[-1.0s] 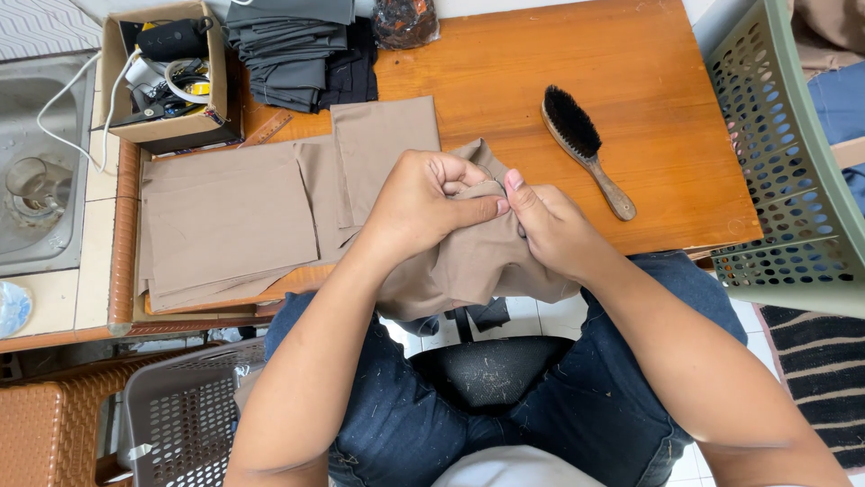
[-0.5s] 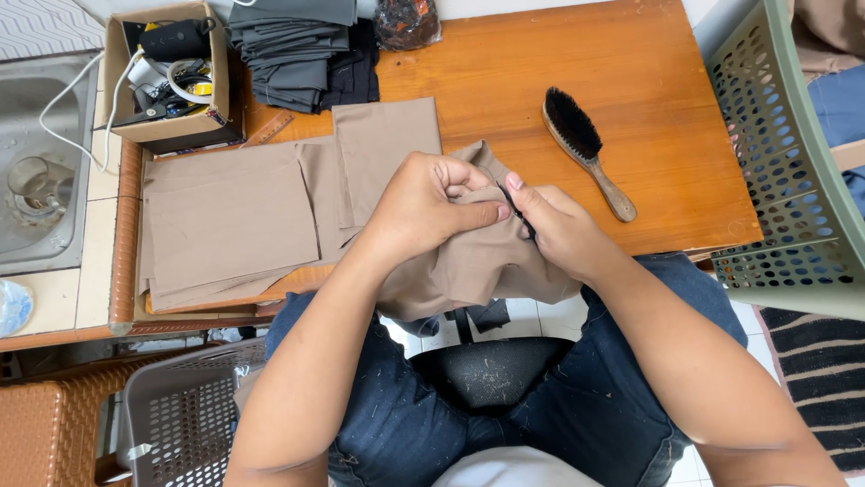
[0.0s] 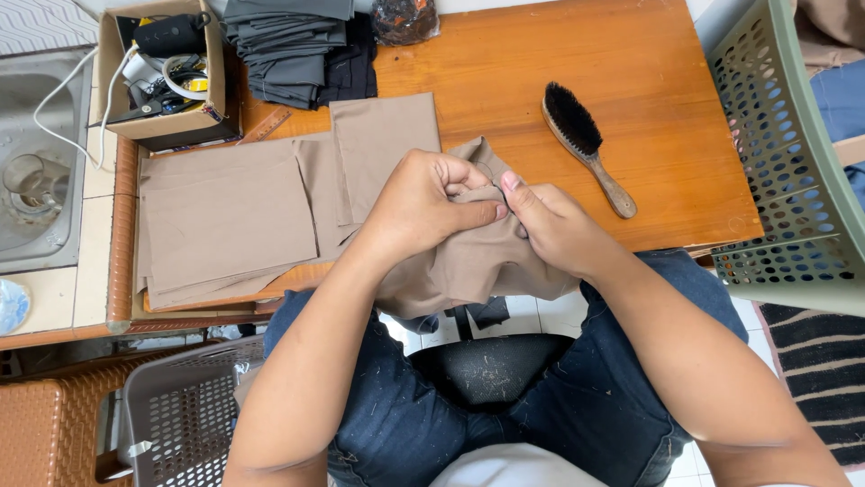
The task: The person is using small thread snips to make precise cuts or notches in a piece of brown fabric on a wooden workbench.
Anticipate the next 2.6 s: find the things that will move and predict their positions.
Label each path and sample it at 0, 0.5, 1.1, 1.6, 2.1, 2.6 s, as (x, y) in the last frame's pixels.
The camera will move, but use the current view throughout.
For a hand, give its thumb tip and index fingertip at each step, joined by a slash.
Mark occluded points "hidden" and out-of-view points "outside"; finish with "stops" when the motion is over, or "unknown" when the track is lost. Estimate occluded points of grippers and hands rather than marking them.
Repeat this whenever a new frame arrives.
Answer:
small black thread snips: (518, 216) (520, 220) (514, 223) (518, 225) (528, 205) (539, 182)
left hand: (500, 215)/(501, 203) (498, 218)/(499, 206) (499, 226)/(502, 213) (503, 231)/(504, 217) (497, 235)/(497, 221) (496, 205)/(489, 167)
right hand: (505, 177)/(518, 243) (506, 177)/(522, 234) (505, 190)/(533, 246) (501, 185)/(528, 241) (497, 196)/(534, 248) (491, 218)/(537, 205)

